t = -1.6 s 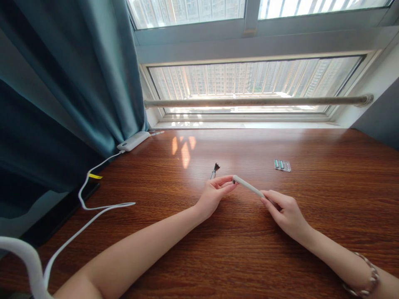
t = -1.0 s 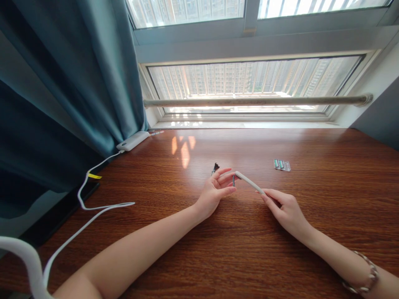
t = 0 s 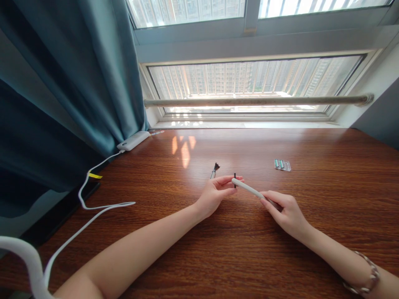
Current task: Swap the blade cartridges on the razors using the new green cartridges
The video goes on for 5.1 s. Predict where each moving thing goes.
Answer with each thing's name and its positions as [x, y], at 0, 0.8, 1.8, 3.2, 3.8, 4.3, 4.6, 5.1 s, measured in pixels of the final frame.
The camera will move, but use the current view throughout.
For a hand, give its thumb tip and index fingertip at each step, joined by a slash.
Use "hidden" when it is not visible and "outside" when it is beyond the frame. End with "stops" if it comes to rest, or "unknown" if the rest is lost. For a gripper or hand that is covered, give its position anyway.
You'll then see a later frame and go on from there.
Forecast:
white toothbrush: [251, 189] [257, 183] [254, 186] [254, 188] [253, 186] [251, 191] [252, 191] [253, 186]
right hand: [263, 202]/[256, 199] [266, 197]/[258, 192] [264, 198]/[257, 194] [265, 200]/[257, 193] [265, 199]/[259, 193] stops

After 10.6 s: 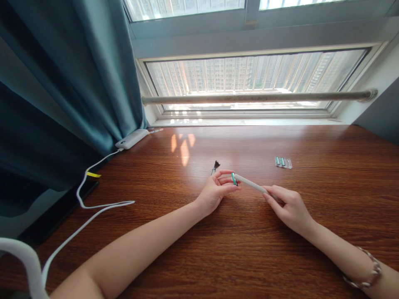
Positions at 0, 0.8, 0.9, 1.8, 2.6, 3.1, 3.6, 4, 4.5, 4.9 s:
left hand: [237, 189]/[233, 173] [236, 186]/[227, 177] [235, 185]/[227, 177] [230, 179]/[226, 176] [234, 183]/[233, 172] stops

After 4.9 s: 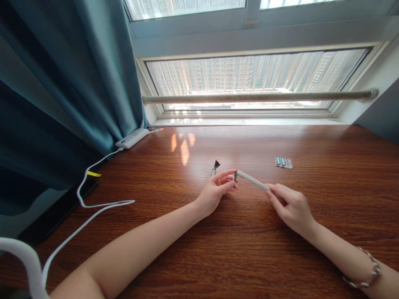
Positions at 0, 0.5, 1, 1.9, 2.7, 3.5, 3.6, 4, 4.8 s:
white toothbrush: [256, 182] [253, 185] [253, 185] [253, 188] [253, 185] [254, 185] [252, 189] stops
right hand: [269, 195]/[263, 187] [267, 197]/[261, 189] [268, 197]/[261, 190] [267, 198]/[261, 192] [266, 198]/[261, 193] [267, 198]/[260, 193] [267, 200]/[259, 195] [267, 199]/[260, 193] [266, 201]/[259, 198]

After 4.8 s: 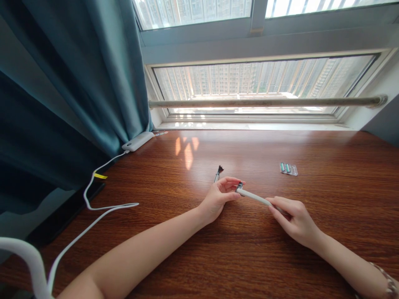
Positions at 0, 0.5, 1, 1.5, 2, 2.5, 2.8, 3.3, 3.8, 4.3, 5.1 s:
white toothbrush: [257, 198] [257, 196] [258, 196] [259, 193] [268, 185] [282, 182] [288, 180] [293, 188] stops
green and black razor cartridge: [239, 187] [240, 186] [242, 188] [240, 189] [242, 189] [246, 192] [247, 195] [255, 214] [254, 216] [253, 219] [255, 221]
left hand: [242, 197]/[240, 183] [242, 197]/[240, 182] [242, 197]/[243, 182] [241, 196]/[243, 182] [244, 198]/[244, 182] [248, 202]/[247, 189] [249, 205]/[248, 191] [259, 228]/[259, 205] [260, 236]/[250, 206] [260, 240]/[248, 210] [261, 244]/[252, 213]
right hand: [271, 209]/[264, 206] [271, 208]/[263, 203] [272, 206]/[262, 199] [274, 202]/[267, 199] [277, 193]/[271, 184] [290, 191]/[282, 182] [289, 189]/[286, 183] [265, 207]/[260, 197] [260, 230]/[253, 209] [259, 231]/[252, 213] [260, 236]/[255, 217]

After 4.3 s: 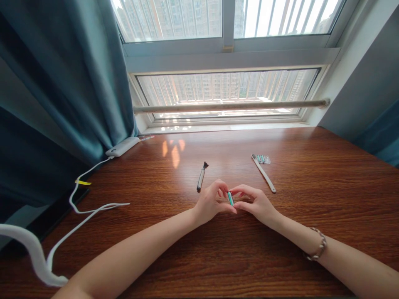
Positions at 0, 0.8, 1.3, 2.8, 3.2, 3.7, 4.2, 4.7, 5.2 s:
green and black razor cartridge: [231, 199] [231, 200] [230, 221] [236, 193] [235, 197] [232, 194] [234, 194] [234, 196] [239, 187]
left hand: [236, 213]/[226, 193] [236, 216]/[229, 194] [231, 188]/[226, 190] [237, 203]/[240, 204] [236, 205]/[235, 203] [237, 205]/[231, 205] [234, 195]/[234, 202] [235, 196]/[235, 202] [228, 184]/[229, 191]
right hand: [234, 206]/[230, 194] [235, 210]/[232, 197] [238, 200]/[235, 192] [242, 204]/[241, 182] [242, 197]/[237, 192] [239, 206]/[232, 188] [237, 203]/[235, 188] [236, 206]/[232, 190] [241, 195]/[236, 182]

